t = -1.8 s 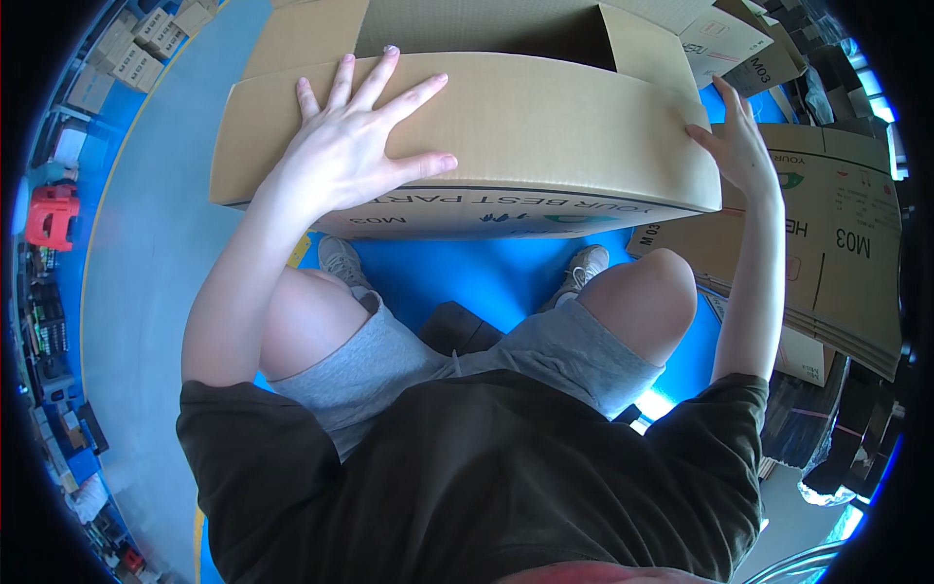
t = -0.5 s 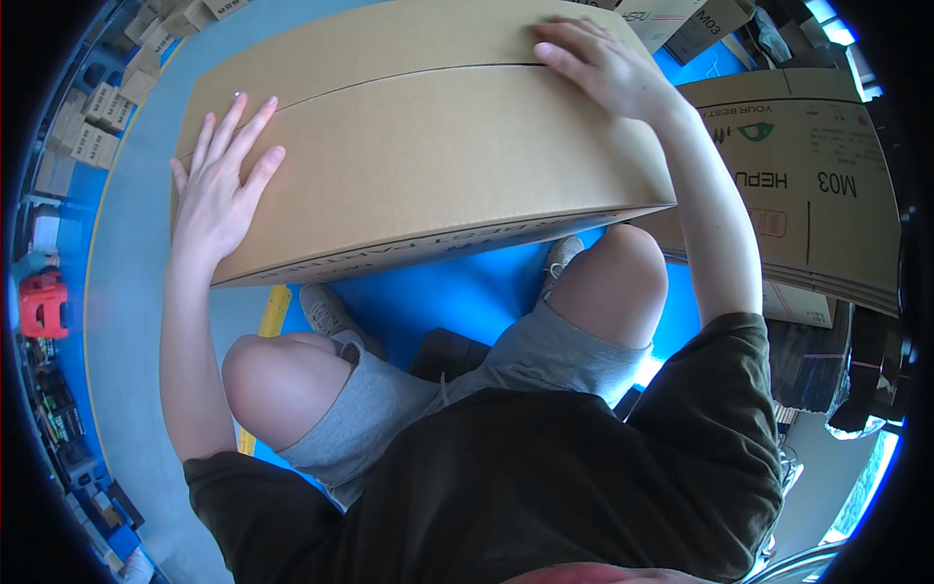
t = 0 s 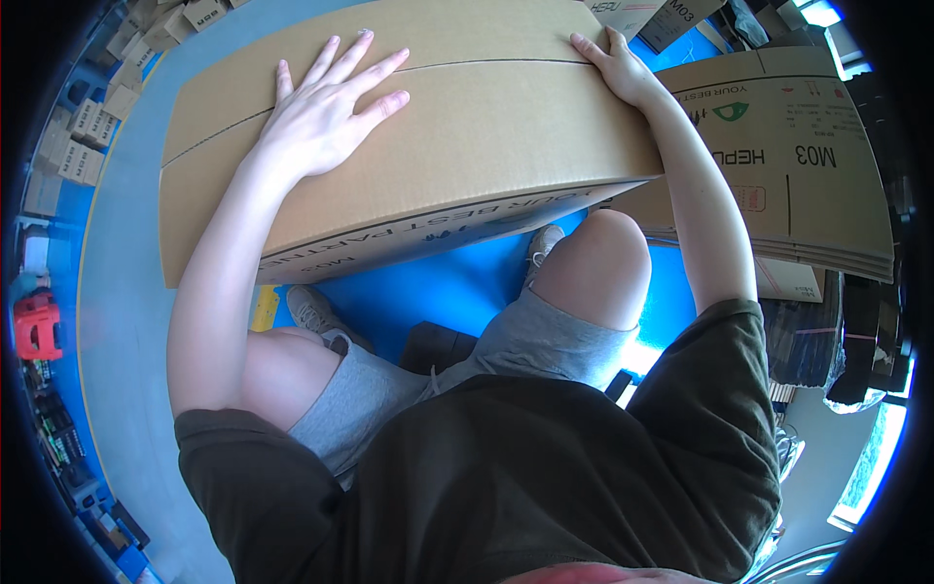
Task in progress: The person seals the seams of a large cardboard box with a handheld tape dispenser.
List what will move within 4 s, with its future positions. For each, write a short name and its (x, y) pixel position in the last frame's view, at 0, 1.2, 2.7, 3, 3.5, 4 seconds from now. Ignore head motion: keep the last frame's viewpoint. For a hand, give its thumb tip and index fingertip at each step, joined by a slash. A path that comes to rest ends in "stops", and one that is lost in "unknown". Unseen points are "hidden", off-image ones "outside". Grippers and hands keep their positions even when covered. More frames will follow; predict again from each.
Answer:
large brown cardboard box: (416, 131) (419, 163) (364, 145) (366, 152) (336, 168) (336, 168)
red handheld tape dispenser: hidden (617, 443) (459, 4) (271, 59) (253, 80) (237, 89)
left hand: (391, 103)/(385, 54) (362, 79)/(372, 39) (247, 97)/(252, 72) (238, 100)/(243, 76) (132, 76)/(164, 86) (149, 86)/(164, 96)
right hand: (569, 36)/(598, 40) (616, 444)/(629, 458) outside/(482, 15) outside/(281, 45) (224, 25)/(265, 79) (198, 44)/(260, 87)

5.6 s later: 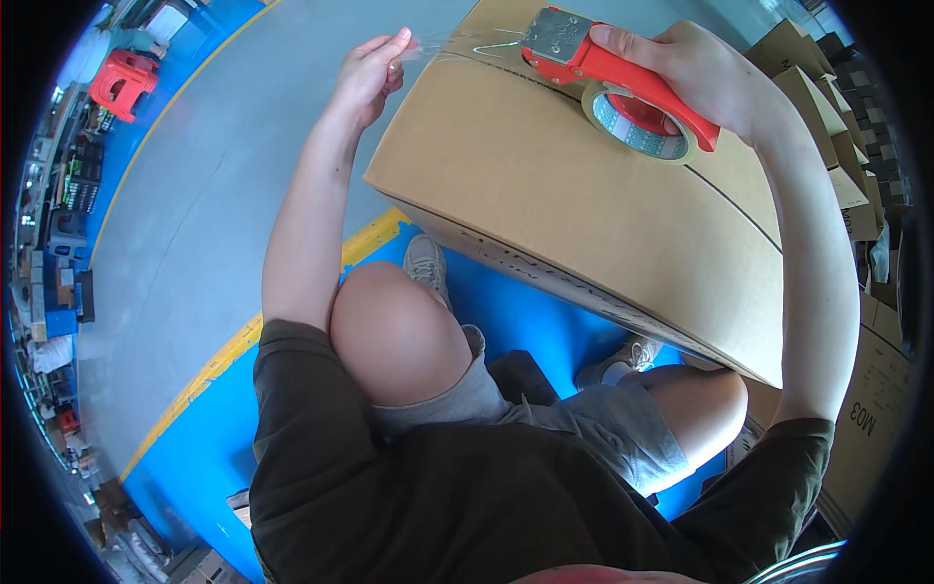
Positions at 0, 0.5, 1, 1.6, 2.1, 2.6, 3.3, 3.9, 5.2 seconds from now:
large brown cardboard box: (584, 190) (584, 190) (584, 190) (580, 188) (598, 196) (607, 192) (613, 193) (618, 195) (666, 241)
red handheld tape dispenser: (625, 88) (622, 88) (629, 87) (633, 91) (703, 143) (791, 238) (780, 232) (796, 252) (825, 338)
left hand: (407, 28)/(415, 46) (447, 70)/(460, 73) (440, 71)/(469, 75) (504, 125)/(478, 11) (511, 127)/(490, 26) (496, 101)/(497, 28) (573, 166)/(582, 59) (634, 188)/(620, 58) (595, 170)/(615, 77)
right hand: (606, 28)/(652, 97) (586, 24)/(651, 95) (593, 27)/(660, 97) (588, 24)/(655, 92) (670, 76)/(724, 143) (790, 202)/(784, 226) (771, 188)/(790, 213) (772, 194)/(796, 249) (822, 323)/(820, 337)

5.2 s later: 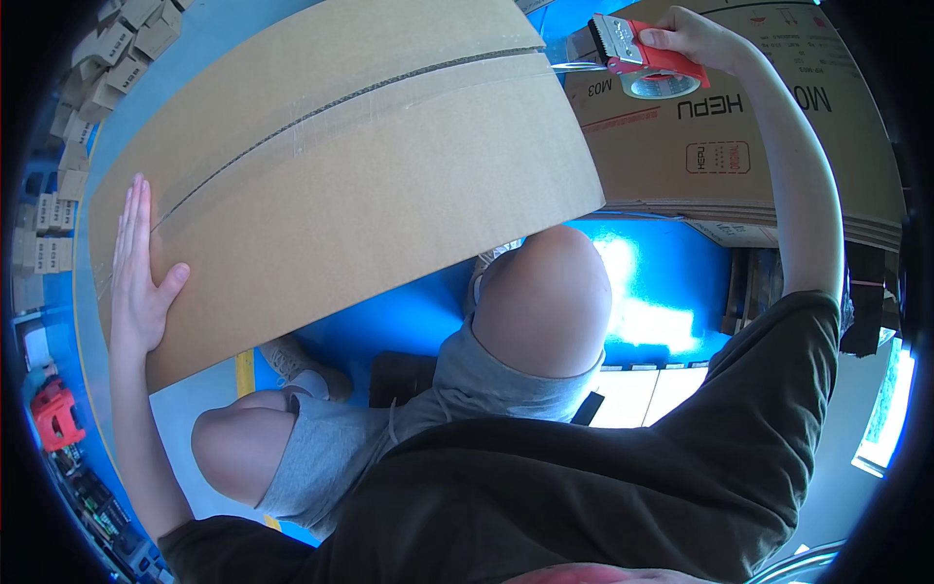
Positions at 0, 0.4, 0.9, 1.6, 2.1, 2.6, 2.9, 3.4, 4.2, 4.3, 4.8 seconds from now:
large brown cardboard box: (358, 175) (356, 170) (358, 156) (390, 128) (385, 132) (374, 148) (376, 158) (378, 162) (374, 157) (373, 160) (384, 162)
red handheld tape dispenser: (648, 58) (640, 67) (627, 70) (628, 89) (634, 104) (600, 120) (633, 343) (590, 449) hidden hidden hidden
left hand: (189, 260)/(145, 181) (183, 255)/(155, 182) (182, 253)/(159, 182) (521, 12)/outside (509, 19)/outside (551, 42)/outside outside outside (523, 2)/outside stops
right hand: (641, 47)/(664, 61) (625, 50)/(643, 60) (605, 53)/(627, 64) (611, 75)/(621, 82) (579, 82)/(622, 88) (585, 111)/(613, 130) (624, 354)/(627, 357) (629, 382)/(646, 384) (556, 143)/(577, 72) (582, 86)/(576, 59) (587, 20)/(571, 15)

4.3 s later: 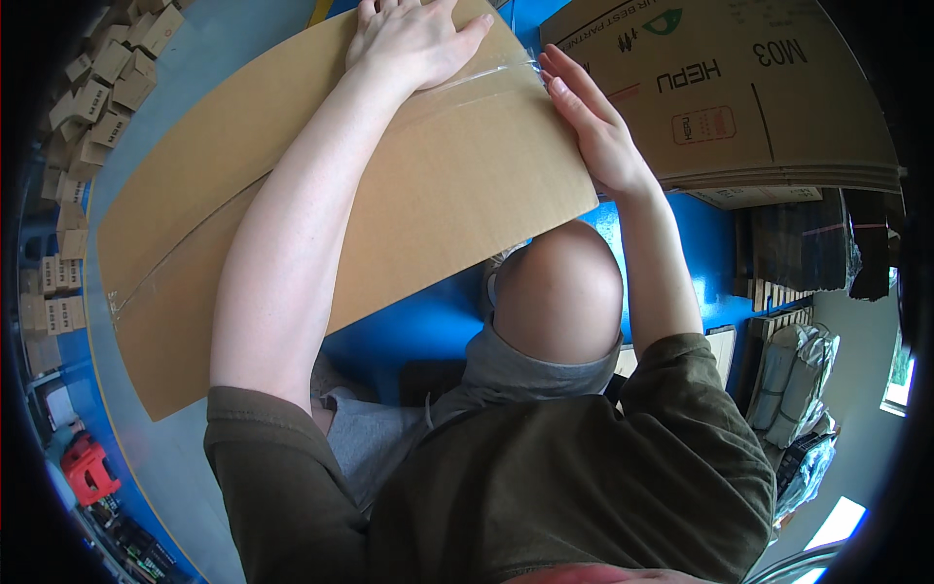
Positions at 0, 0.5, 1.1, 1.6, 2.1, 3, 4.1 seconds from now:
large brown cardboard box: (372, 182) (382, 182) (331, 181) (295, 213) (290, 221) (301, 208) (310, 210)
left hand: (485, 11)/outside (487, 15)/outside (492, 17)/outside (472, 7)/outside outside (116, 262)/(102, 251) (114, 256)/(111, 230)
right hand: (552, 84)/(544, 57) (547, 19)/(532, 14) (528, 34)/(501, 29) outside (428, 7)/outside outside (404, 7)/outside

